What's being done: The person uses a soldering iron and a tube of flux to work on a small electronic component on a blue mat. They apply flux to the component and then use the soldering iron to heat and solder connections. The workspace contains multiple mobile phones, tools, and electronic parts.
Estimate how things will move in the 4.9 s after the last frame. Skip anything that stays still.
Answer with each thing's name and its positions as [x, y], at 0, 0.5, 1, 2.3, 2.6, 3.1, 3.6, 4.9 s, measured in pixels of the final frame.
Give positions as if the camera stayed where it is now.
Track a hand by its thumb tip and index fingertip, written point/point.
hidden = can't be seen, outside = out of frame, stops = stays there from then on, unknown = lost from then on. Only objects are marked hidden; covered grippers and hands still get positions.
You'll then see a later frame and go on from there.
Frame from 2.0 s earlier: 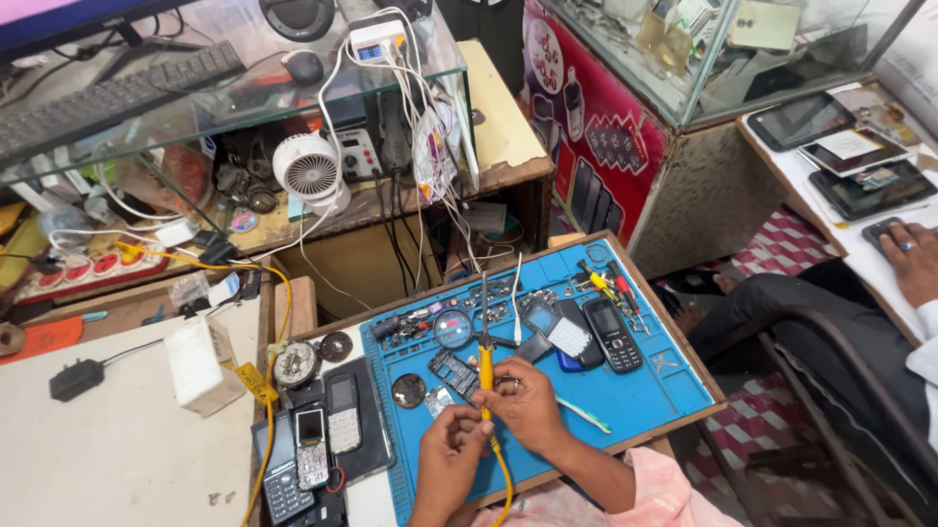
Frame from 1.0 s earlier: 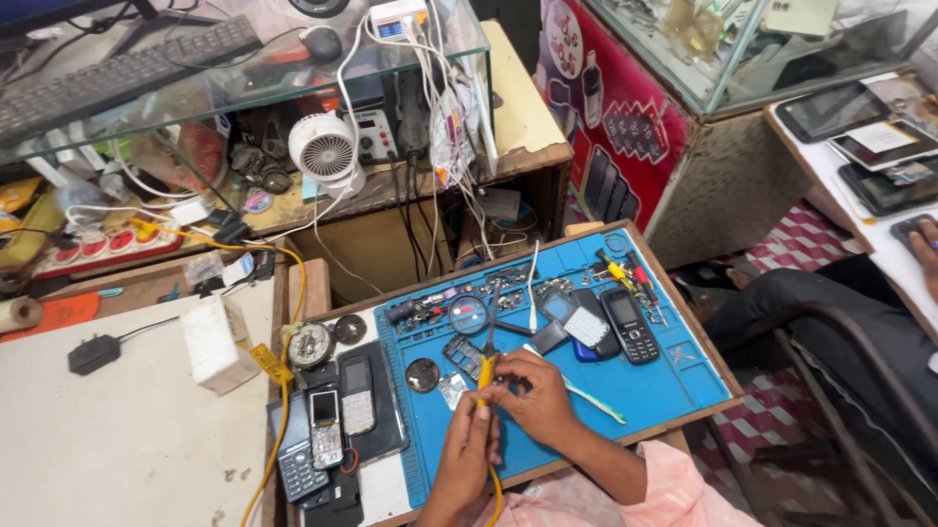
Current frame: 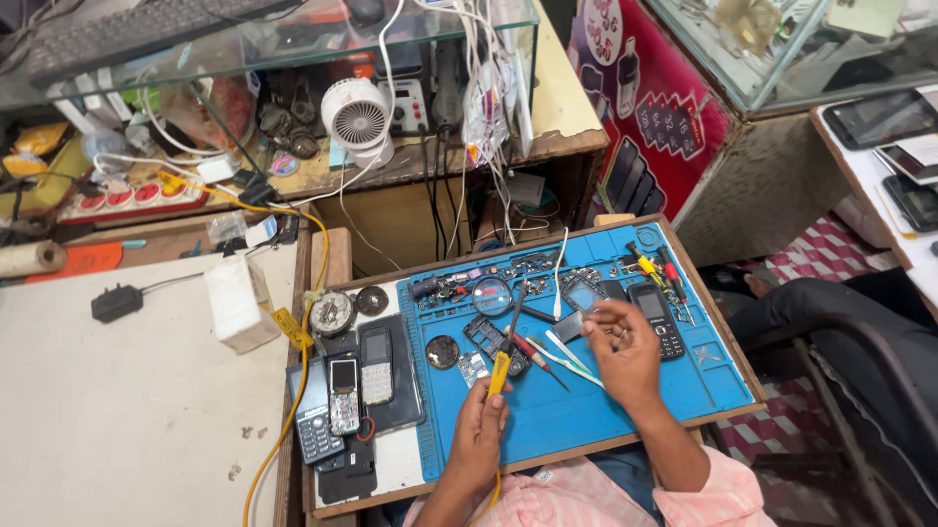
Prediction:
small thin metal blade: [583, 313] [577, 301] [581, 311] [543, 298] [533, 312] [555, 288] [557, 279] [564, 284]
left hand: [499, 394]/[512, 391] [495, 396]/[513, 394] [496, 399]/[509, 405] [503, 397]/[509, 403] [500, 397]/[505, 400] [499, 401]/[505, 405] [499, 399]/[506, 408] [496, 402]/[506, 416]
right hand: [589, 325]/[594, 305] [585, 310]/[585, 300] [587, 324]/[587, 310] [557, 308]/[552, 295] [554, 319]/[547, 309] [568, 297]/[565, 289] [569, 288]/[567, 278] [574, 291]/[572, 282]

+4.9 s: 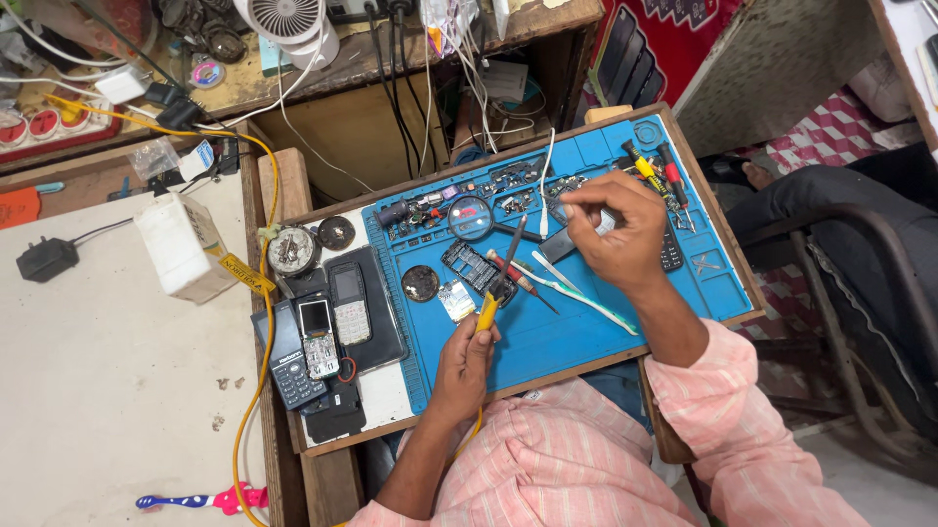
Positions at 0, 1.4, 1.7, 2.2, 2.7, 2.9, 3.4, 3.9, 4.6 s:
small thin metal blade: [554, 198] [558, 218] [563, 199] [548, 222] [541, 232] [541, 233] [542, 230] [547, 244] [545, 228]
left hand: [485, 329]/[497, 342] [487, 331]/[497, 345] [485, 333]/[496, 346] [487, 334]/[498, 347] [486, 334]/[497, 346] [487, 333]/[498, 346] [485, 334]/[496, 344] [488, 335]/[500, 315] [491, 334]/[493, 324]
right hand: [566, 205]/[563, 194] [570, 221]/[565, 210] [573, 203]/[571, 192] [564, 231]/[562, 220] [554, 236]/[555, 227] [553, 238]/[555, 229] [560, 237]/[561, 228] [560, 249]/[558, 245] [560, 236]/[559, 228]

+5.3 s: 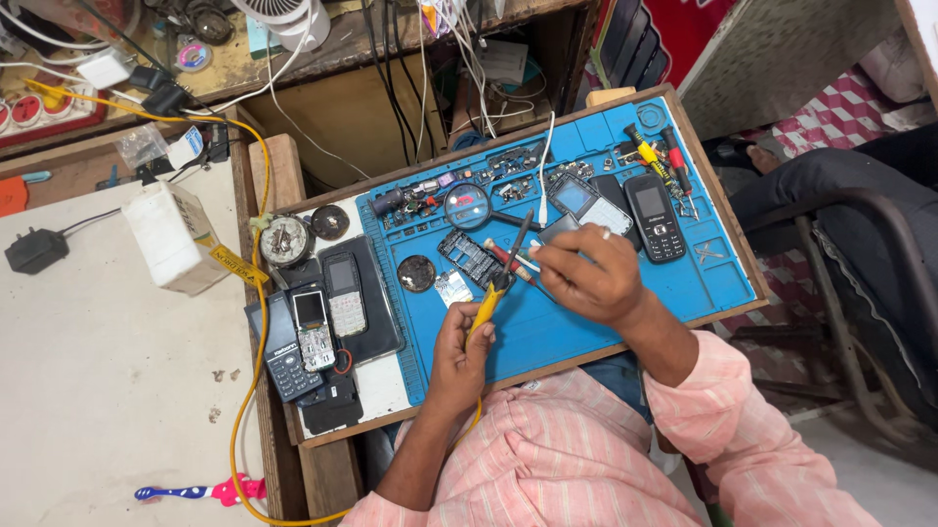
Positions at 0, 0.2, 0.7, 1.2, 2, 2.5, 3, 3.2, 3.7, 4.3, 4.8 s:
small thin metal blade: [528, 252] [541, 219] [556, 213] [562, 206] [544, 218] [543, 222] [580, 210] [569, 225] [543, 233] [565, 234] [583, 206]
left hand: [491, 324]/[490, 315] [488, 322]/[496, 314] [479, 316]/[502, 313] [473, 319]/[501, 320] [488, 323]/[499, 330] [488, 324]/[499, 333] [487, 328]/[499, 336] [487, 328]/[499, 335] [487, 326]/[498, 335] [481, 321]/[497, 330] [466, 313]/[491, 321]
right hand: [546, 250]/[539, 245] [559, 227]/[557, 220] [568, 221]/[568, 210] [575, 216]/[578, 205] [559, 222]/[558, 213] [566, 226]/[564, 216] [591, 218]/[594, 206] [585, 232]/[586, 221] [558, 241]/[560, 232] [578, 245]/[585, 238] [597, 222]/[596, 205]

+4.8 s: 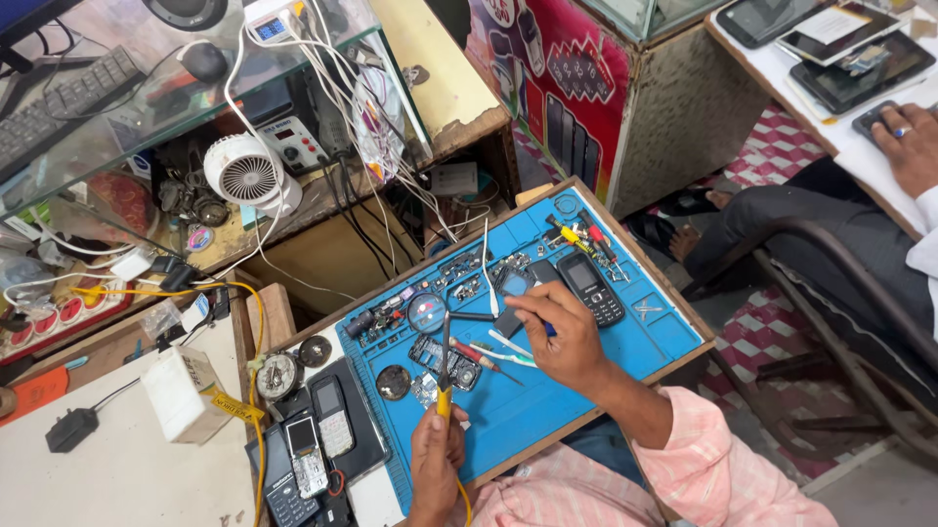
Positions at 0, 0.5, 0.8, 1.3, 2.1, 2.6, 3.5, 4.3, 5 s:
small thin metal blade: [501, 300] [510, 311] [509, 311] [489, 311] [458, 310] [456, 315] [463, 330] [467, 345] [474, 316]
left hand: [434, 414]/[463, 417] [439, 412]/[468, 414] [444, 414]/[470, 402] [447, 412]/[472, 400] [449, 416]/[468, 398] [452, 418]/[471, 405] [457, 421]/[468, 402] [463, 420]/[462, 396] [467, 418]/[465, 393]
right hand: [518, 310]/[511, 298] [526, 316]/[520, 307] [526, 316]/[519, 309] [506, 317]/[500, 307] [476, 312]/[468, 304] [471, 318]/[464, 311] [475, 331]/[471, 327] [477, 346]/[470, 343] [489, 318]/[484, 311]

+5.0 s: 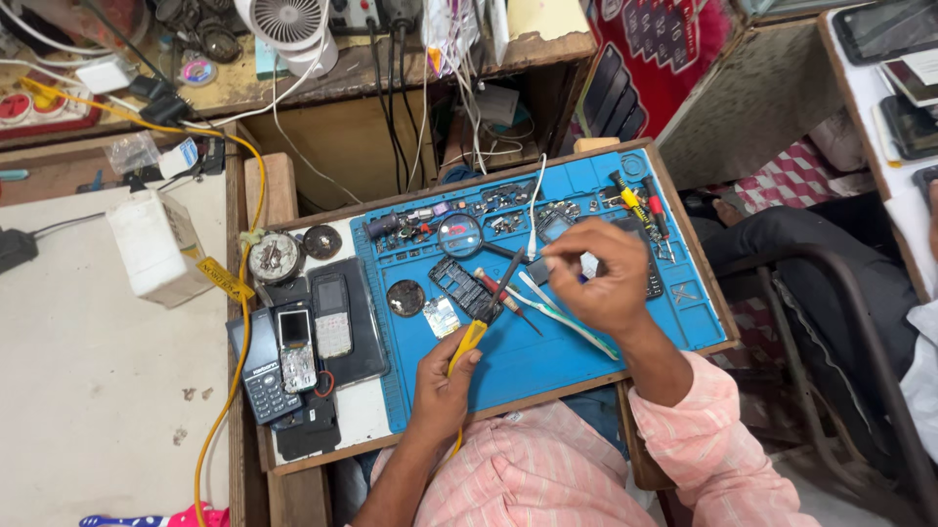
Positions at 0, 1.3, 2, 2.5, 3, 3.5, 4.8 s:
small thin metal blade: [536, 252] [566, 244] [537, 239] [516, 252] [511, 254] [516, 251] [526, 239]
left hand: [478, 353]/[479, 329] [470, 344]/[468, 332] [481, 357]/[473, 344] [482, 353]/[472, 340] [480, 353]/[472, 339] [479, 351]/[474, 339] [456, 347]/[480, 343]
right hand: [551, 258]/[551, 249] [568, 250]/[570, 243] [547, 253]/[550, 232] [532, 263]/[529, 250] [529, 264]/[523, 254] [533, 256]/[530, 248] [544, 249]/[542, 240]

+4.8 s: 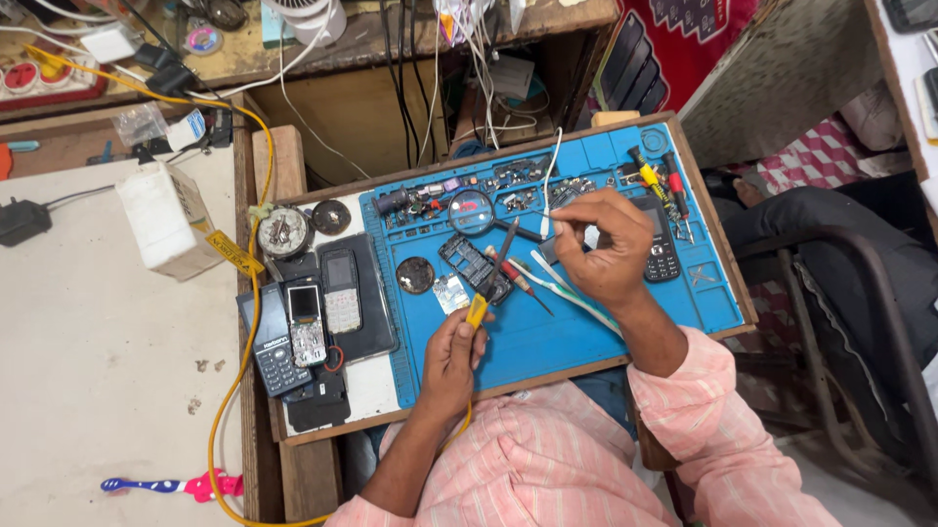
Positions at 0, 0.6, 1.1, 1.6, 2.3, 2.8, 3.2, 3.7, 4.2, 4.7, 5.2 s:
small thin metal blade: [541, 214] [527, 231] [532, 238] [526, 233] [536, 208] [536, 210] [537, 223] [533, 235] [537, 237] [551, 207] [546, 219]
left hand: [467, 322]/[492, 319] [470, 324]/[495, 320] [471, 326]/[496, 322] [469, 326]/[494, 321] [469, 324]/[496, 324] [468, 324]/[495, 323] [468, 325]/[496, 324] [471, 326]/[495, 320] [481, 329]/[491, 308] stops
right hand: [559, 224]/[558, 215] [547, 236]/[544, 227] [549, 244]/[546, 237] [545, 236]/[543, 229] [554, 217]/[550, 207] [551, 218]/[549, 209] [553, 229]/[551, 219] [550, 240]/[548, 230] [555, 244]/[553, 235] [562, 217]/[564, 209] [560, 227]/[559, 216]

